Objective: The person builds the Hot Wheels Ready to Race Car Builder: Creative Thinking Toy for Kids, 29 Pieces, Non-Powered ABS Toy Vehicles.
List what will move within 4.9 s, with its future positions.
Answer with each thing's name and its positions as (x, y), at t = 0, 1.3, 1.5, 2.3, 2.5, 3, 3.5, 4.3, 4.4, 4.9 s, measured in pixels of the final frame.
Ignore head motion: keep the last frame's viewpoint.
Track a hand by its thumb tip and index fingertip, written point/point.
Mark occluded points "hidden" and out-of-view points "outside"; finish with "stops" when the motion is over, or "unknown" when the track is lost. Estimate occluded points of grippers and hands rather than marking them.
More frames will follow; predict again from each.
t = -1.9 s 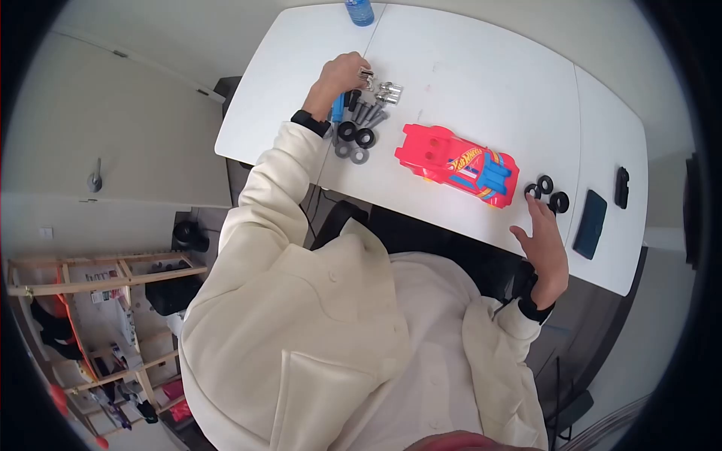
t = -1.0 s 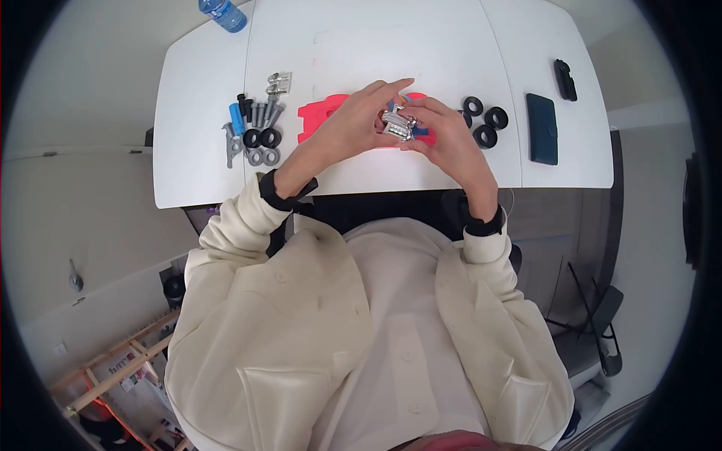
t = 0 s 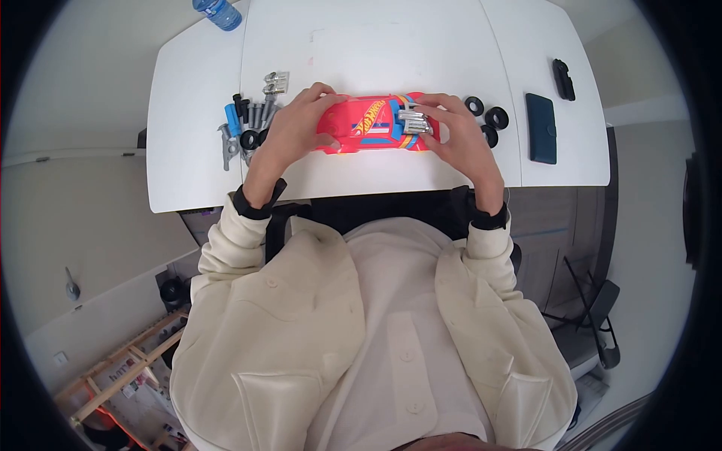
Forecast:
chrome engine piece with pipes: (414, 121) (428, 100) (412, 129) (403, 129) (404, 128) stops
chrome engine piece with two holes: (275, 82) (275, 82) (275, 82) (275, 82) (275, 82) (282, 81) (333, 126) stops
left hand: (332, 140)/(346, 96) (325, 144)/(340, 101) (325, 144)/(340, 102) (326, 144)/(341, 101) (317, 133)/(333, 96) (283, 92)/(289, 70) (326, 140)/(332, 110) (220, 101)/(217, 98) (225, 98)/(221, 98) (222, 93)/(222, 93)
right hand: (428, 132)/(419, 107) (440, 109)/(431, 77) (424, 136)/(415, 113) (413, 121)/(415, 122) (415, 122)/(416, 121) (415, 120)/(417, 121) (414, 120)/(413, 120) (448, 176)/(459, 169) (449, 175)/(457, 168) (450, 170)/(457, 164)

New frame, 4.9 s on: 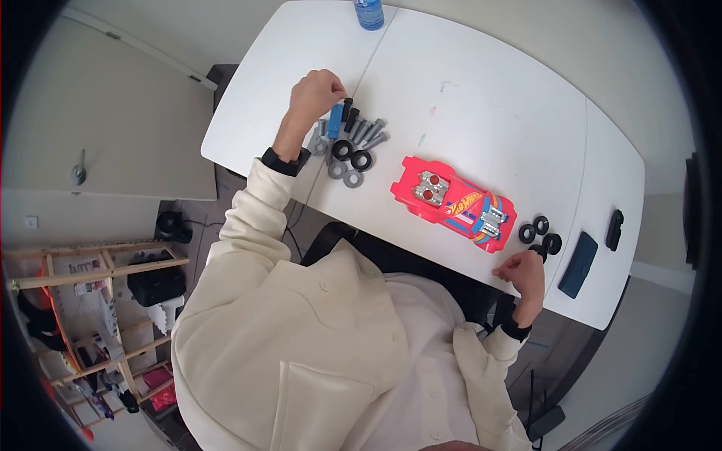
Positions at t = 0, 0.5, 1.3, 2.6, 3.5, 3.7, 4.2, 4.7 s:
gray plastic bolt: (377, 141) (377, 141) hidden (432, 181) (436, 187) (437, 188) (435, 181) (435, 181)
gray plastic bolt: (375, 130) (375, 130) (375, 130) (375, 130) (375, 130) (375, 130) (387, 134) (404, 141)
left hand: (341, 92)/(340, 91) (358, 95)/(362, 95) (383, 143)/(381, 133) (435, 185)/(447, 178) (438, 188)/(447, 183) (432, 178)/(434, 174) (390, 126)/(392, 113) (419, 135)/(420, 124)
right hand: (497, 269)/(504, 268) (501, 267)/(507, 268) (502, 265)/(510, 266) (466, 225)/(502, 191) (453, 224)/(482, 191) stops

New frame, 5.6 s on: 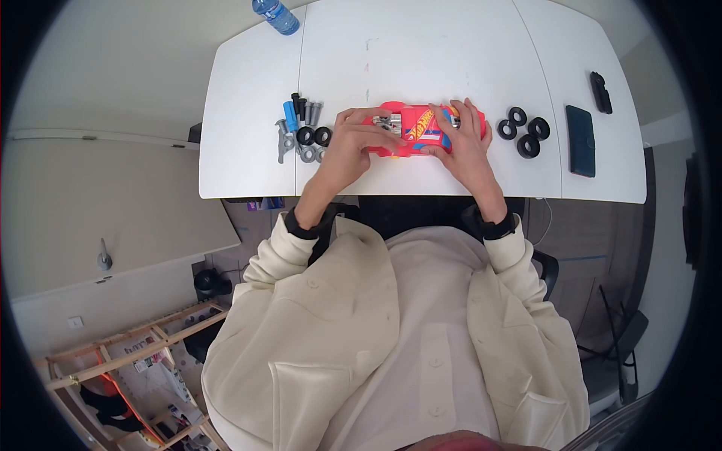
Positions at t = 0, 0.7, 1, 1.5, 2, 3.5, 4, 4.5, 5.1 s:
gray plastic bolt: hidden (383, 127) (383, 126) (384, 124) (384, 123) (431, 82) stops
large black toy tire: (538, 129) (538, 129) (538, 129) (538, 129) (538, 129) (543, 126) (495, 110) (465, 102) (459, 102)
left hand: (371, 134)/(386, 128) (382, 129)/(383, 119) (381, 135)/(389, 127) (382, 128)/(392, 125) (388, 127)/(380, 118) (419, 105)/(407, 66) (421, 107)/(412, 76) (415, 112)/(419, 73) (411, 110)/(414, 72)

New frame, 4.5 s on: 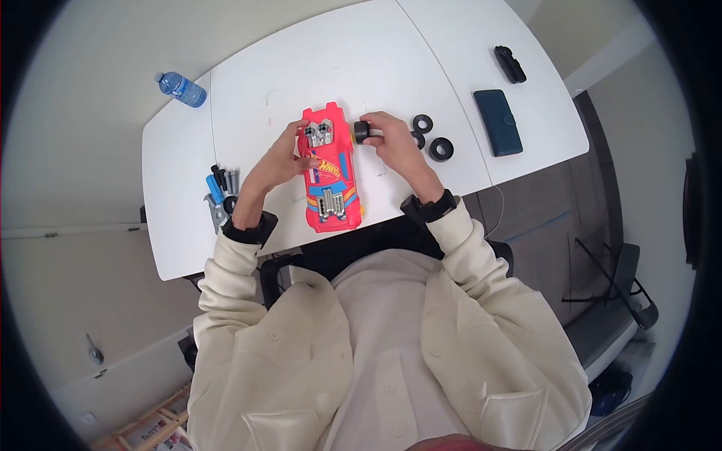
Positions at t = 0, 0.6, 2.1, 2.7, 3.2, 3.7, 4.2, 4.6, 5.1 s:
large black toy tire: (441, 149) (441, 149) (282, 148) (303, 146) hidden hidden hidden hidden hidden
small black toy wheel: (419, 140) (419, 140) (419, 140) (419, 140) (419, 140) (419, 140) (419, 140) (406, 148) (340, 159)
left hand: (315, 159)/(311, 119) (313, 157)/(308, 118) (275, 144)/(272, 155) (294, 146)/(297, 145) (310, 149)/(308, 133) (220, 160)/(218, 152) (260, 166)/(266, 159) (272, 160)/(279, 154) (333, 176)/(339, 151)
right hand: (375, 139)/(361, 117) (360, 141)/(355, 125) (337, 148)/(360, 118) (324, 158)/(335, 131) (329, 165)/(344, 135) (411, 127)/(411, 111) (424, 144)/(418, 132) (409, 155)/(407, 147) (348, 166)/(345, 160)

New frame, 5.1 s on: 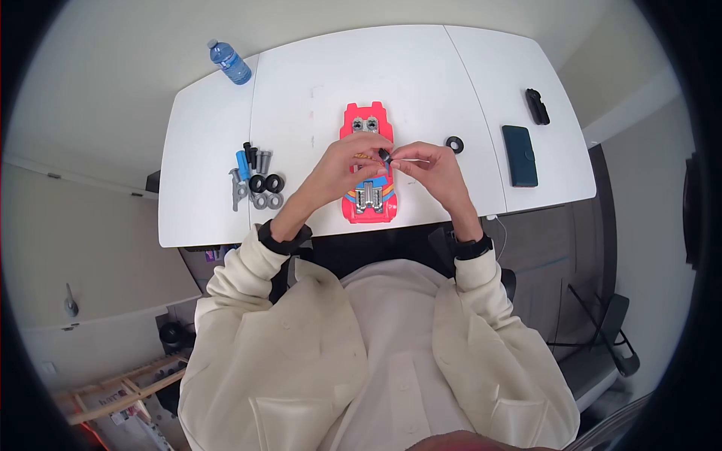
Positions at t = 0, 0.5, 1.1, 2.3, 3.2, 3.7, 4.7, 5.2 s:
gray plastic bolt: (259, 161) (259, 161) (259, 161) (259, 161) (259, 161) (259, 161) (259, 161) (272, 153)
small black toy wheel: (385, 156) (328, 141) (318, 142) (338, 140) stops
small black toy wheel: (453, 144) (454, 144) (427, 135) (398, 136) (399, 138) (399, 138) hidden hidden
left hand: (382, 166)/(392, 144) (335, 151)/(319, 155) (321, 125)/(330, 128) (335, 148)/(341, 124) (340, 142)/(345, 125) (339, 143)/(345, 125) (261, 136)/(264, 128) (269, 156)/(262, 153)
right hand: (396, 160)/(393, 155) (448, 149)/(450, 132) (425, 138)/(425, 118) (399, 141)/(394, 123) (398, 141)/(394, 129) (400, 141)/(397, 128) (431, 161)/(426, 147) (439, 162)/(435, 155)

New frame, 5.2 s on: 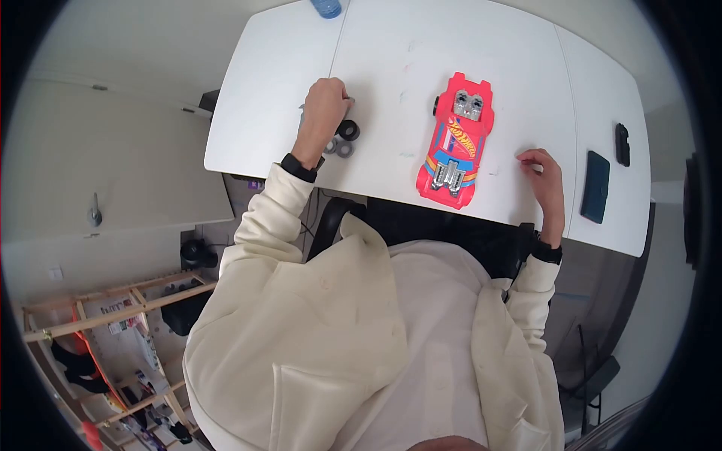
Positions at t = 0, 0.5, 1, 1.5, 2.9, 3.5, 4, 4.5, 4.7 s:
gray plastic bolt: (360, 99) (377, 92) (493, 137) (513, 132) (497, 128) stops
gray plastic bolt: (353, 97) (371, 92) (474, 111) (414, 94) (432, 104) (431, 103) (428, 107) stops
left hand: (348, 100)/(341, 95) (385, 98)/(381, 89) (479, 124)/(480, 119) (414, 84)/(417, 83) (432, 98)/(435, 103) (433, 98)/(438, 102) (433, 102)/(437, 101) (427, 105)/(433, 95) (426, 106)/(430, 102)
right hand: (524, 164)/(523, 156) (526, 160)/(524, 154) (488, 147)/(494, 121) (513, 127)/(518, 125) (519, 125)/(514, 117) (509, 122)/(501, 123) (498, 129)/(503, 111) (495, 124)/(493, 117) (495, 125)/(493, 121)

